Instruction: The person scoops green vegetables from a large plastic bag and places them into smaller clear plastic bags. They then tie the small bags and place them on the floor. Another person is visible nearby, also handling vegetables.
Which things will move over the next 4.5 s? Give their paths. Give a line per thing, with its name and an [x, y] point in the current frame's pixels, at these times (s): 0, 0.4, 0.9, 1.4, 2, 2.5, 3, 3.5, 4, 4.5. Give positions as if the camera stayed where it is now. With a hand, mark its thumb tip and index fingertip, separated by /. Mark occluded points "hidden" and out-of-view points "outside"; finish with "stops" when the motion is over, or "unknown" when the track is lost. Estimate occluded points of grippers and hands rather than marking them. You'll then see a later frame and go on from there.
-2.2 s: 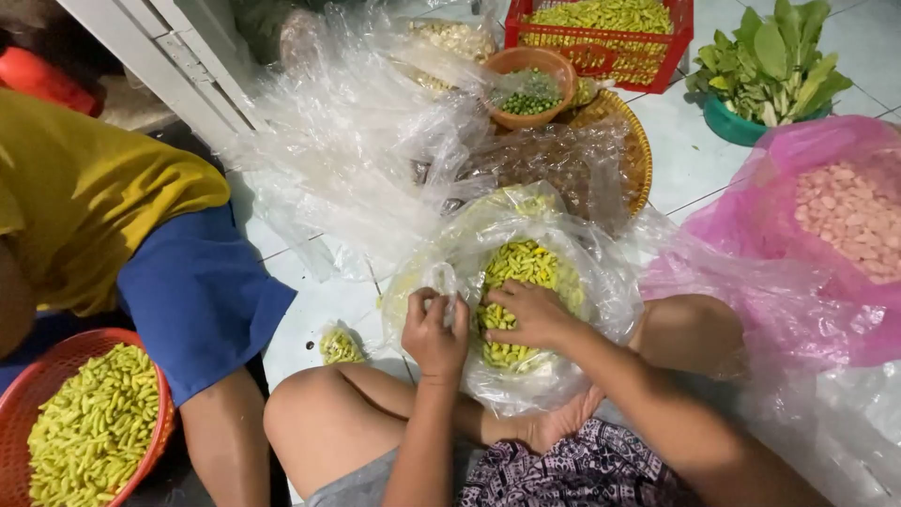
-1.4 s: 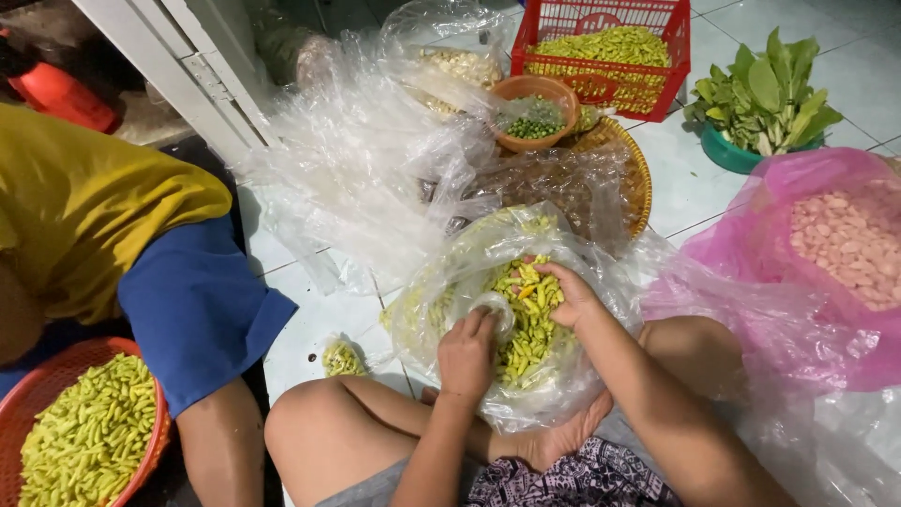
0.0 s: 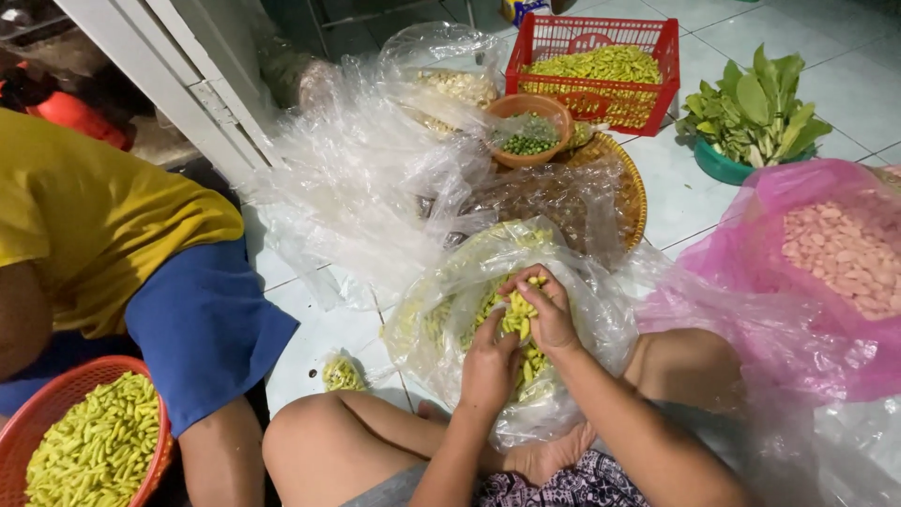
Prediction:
handful of green chilies: [524, 306] [517, 326] [523, 320] [528, 314] hidden hidden hidden hidden hidden hidden
handful of green chilies: hidden hidden hidden hidden hidden hidden hidden hidden [532, 308] [544, 288]
left hand: [518, 350]/[516, 342] [520, 352]/[518, 343] [517, 353]/[521, 347] [512, 346]/[514, 343] [509, 355]/[512, 354] [502, 343]/[510, 334] [498, 346]/[498, 338] [496, 344]/[495, 338] [499, 343]/[492, 342] [507, 344]/[502, 343]
right hand: [520, 282]/[519, 282] [519, 284]/[511, 290] [510, 335]/[511, 307] [512, 327]/[509, 296] [520, 327]/[498, 308] [551, 310]/[548, 289] [551, 329]/[542, 311] [503, 343]/[507, 316] [522, 279]/[506, 284] [550, 258]/[536, 264]

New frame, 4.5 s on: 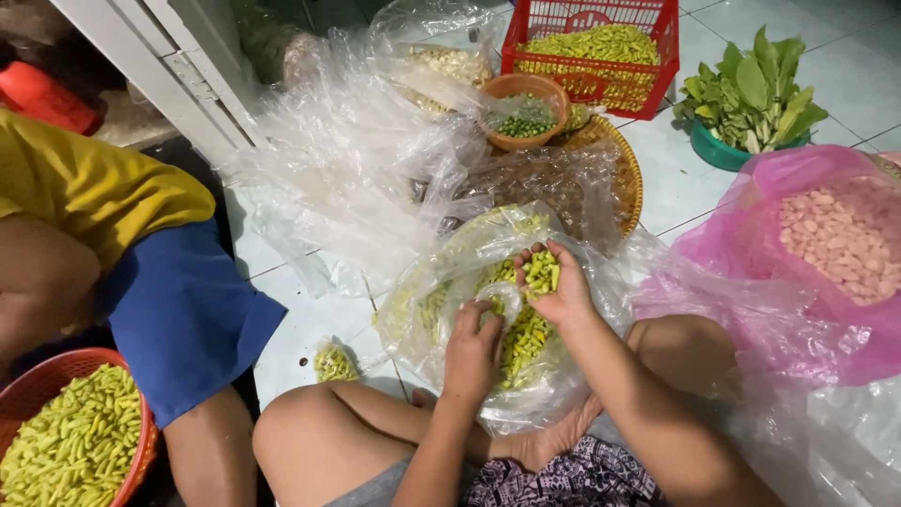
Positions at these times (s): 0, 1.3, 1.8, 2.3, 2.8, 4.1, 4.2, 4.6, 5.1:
small clear plastic bag: [498, 301] [506, 306] [503, 298] [499, 300] [489, 299] [487, 313] [485, 316] [474, 321] [479, 325]
handful of green chilies: [541, 272] [513, 293] hidden hidden hidden hidden hidden hidden hidden
handful of green chilies: hidden hidden hidden hidden hidden [506, 284] [500, 291] [489, 306] [490, 309]
left hand: [504, 328]/[499, 327] [514, 329]/[518, 324] [510, 326]/[510, 320] [496, 323]/[494, 324] [491, 329]/[490, 325] [496, 326]/[507, 321] [493, 325]/[505, 325] [488, 337]/[492, 336] [491, 342]/[495, 335]
right hand: [548, 241]/[534, 247] [502, 316]/[508, 284] [512, 298]/[516, 278] [528, 283]/[523, 272] [494, 341]/[506, 334] [508, 248]/[502, 250] [508, 251]/[501, 256] [497, 269]/[469, 287] [481, 311]/[485, 282]

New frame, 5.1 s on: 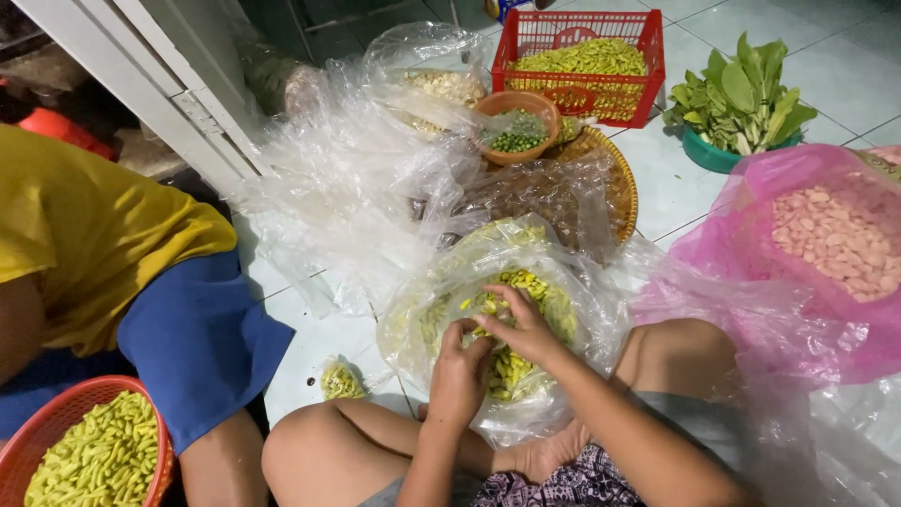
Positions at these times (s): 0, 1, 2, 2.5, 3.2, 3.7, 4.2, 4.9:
small clear plastic bag: [476, 334] [508, 302] [501, 314] [505, 319] [507, 311] [493, 310] [487, 311] [504, 300]
handful of green chilies: hidden hidden hidden hidden hidden hidden [522, 303] [551, 238]
left hand: [489, 349]/[493, 342] [508, 309]/[516, 310] [483, 294]/[492, 308] [478, 300]/[480, 310] [491, 316]/[488, 320] [483, 294]/[486, 292] [471, 285]/[484, 282] [507, 310]/[513, 307]
right hand: [477, 320]/[481, 291] [513, 286]/[511, 287] [523, 327]/[499, 308] [505, 353]/[503, 316] [521, 335]/[528, 323] [496, 318]/[506, 301] [512, 284]/[517, 283] [564, 195]/[547, 213]

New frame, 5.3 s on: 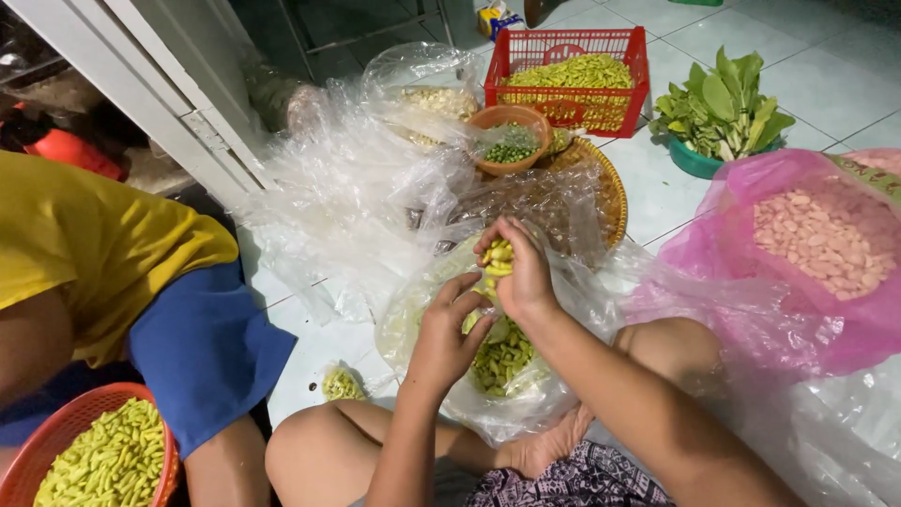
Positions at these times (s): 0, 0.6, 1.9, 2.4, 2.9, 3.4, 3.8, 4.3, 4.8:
small clear plastic bag: [480, 301] [475, 304] [519, 441] [493, 325] [523, 367] [533, 371] [526, 398] [514, 392] [515, 386]
handful of green chilies: [497, 261] [482, 286] hidden hidden hidden hidden hidden hidden hidden
left hand: [492, 315]/[488, 308] [490, 314]/[484, 311] [505, 463]/[507, 465] [491, 353]/[481, 357] [520, 383]/[537, 383] [533, 407]/[528, 396] [511, 397]/[509, 402] [507, 388]/[513, 381] [515, 387]/[510, 377]
right hand: [504, 217]/[493, 236] [484, 239]/[467, 261] [668, 317]/[665, 313] [521, 383]/[519, 372] [536, 436]/[528, 412] [539, 403]/[546, 395] [510, 376]/[508, 371] [511, 386]/[498, 365] [518, 381]/[512, 372]

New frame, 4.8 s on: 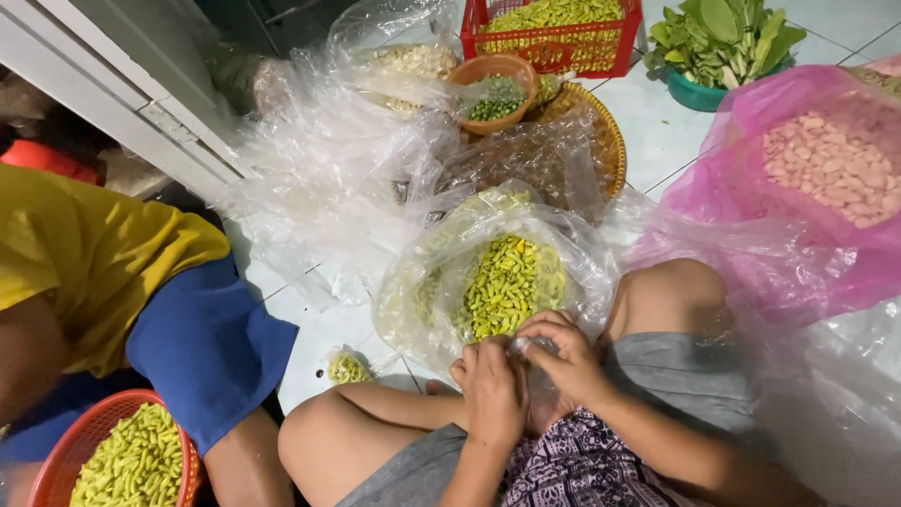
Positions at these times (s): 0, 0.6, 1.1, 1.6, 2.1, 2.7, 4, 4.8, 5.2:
small clear plastic bag: [520, 352] [510, 352] [505, 364] [357, 337] [367, 342] stops
small clear plastic bag: hidden hidden hidden hidden [675, 225] [519, 310] [513, 311] [499, 332] [506, 347]
left hand: [518, 354]/[513, 344] [516, 354]/[508, 350] [513, 369]/[517, 371] [307, 355]/[314, 353] [347, 329]/[320, 326] [524, 365]/[518, 370] [539, 369]/[529, 359] [513, 371]/[510, 371] [515, 376]/[514, 388]
right hand: [521, 347]/[514, 339] [520, 348]/[510, 355] [524, 361]/[502, 358] [707, 260]/[737, 237] [730, 239]/[738, 235] [523, 384]/[524, 363] [541, 342]/[553, 344] [534, 346]/[535, 341] [536, 346]/[532, 342]

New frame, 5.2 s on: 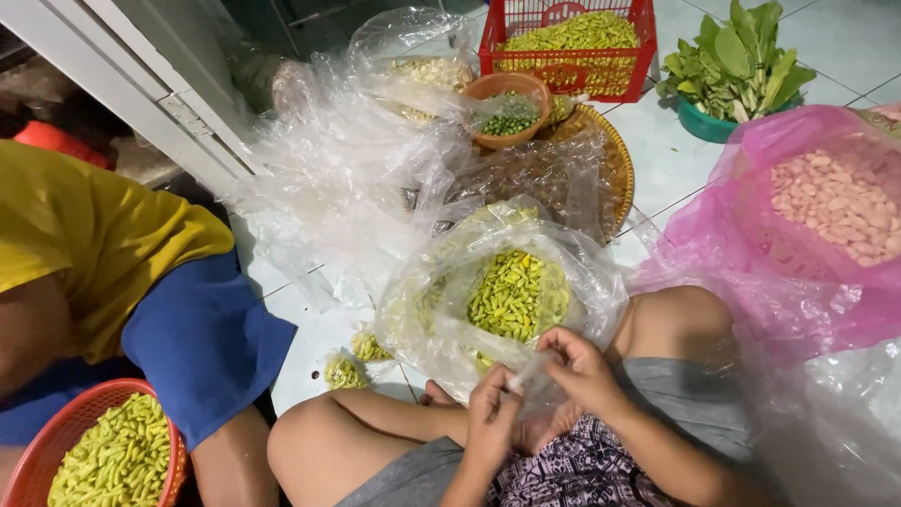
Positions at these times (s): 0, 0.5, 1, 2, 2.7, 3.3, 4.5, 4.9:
small clear plastic bag: [510, 359] [518, 362] [531, 370] [484, 329] [462, 311] [477, 318] [495, 300] [492, 304]
handful of green chilies: hidden hidden hidden hidden hidden [529, 283] [504, 284] hidden
left hand: [518, 388]/[517, 401] [526, 387]/[511, 397] [536, 386]/[530, 391] [487, 361]/[496, 349] [470, 334]/[470, 331] [483, 350]/[480, 331] [507, 330]/[511, 326] [496, 338]/[505, 330]
right hand: [540, 360]/[536, 355] [542, 366]/[541, 360] [548, 363]/[543, 347] [519, 301]/[503, 295] [509, 314]/[486, 293] [519, 254]/[512, 266] [515, 243]/[497, 262] [514, 262]/[484, 280]

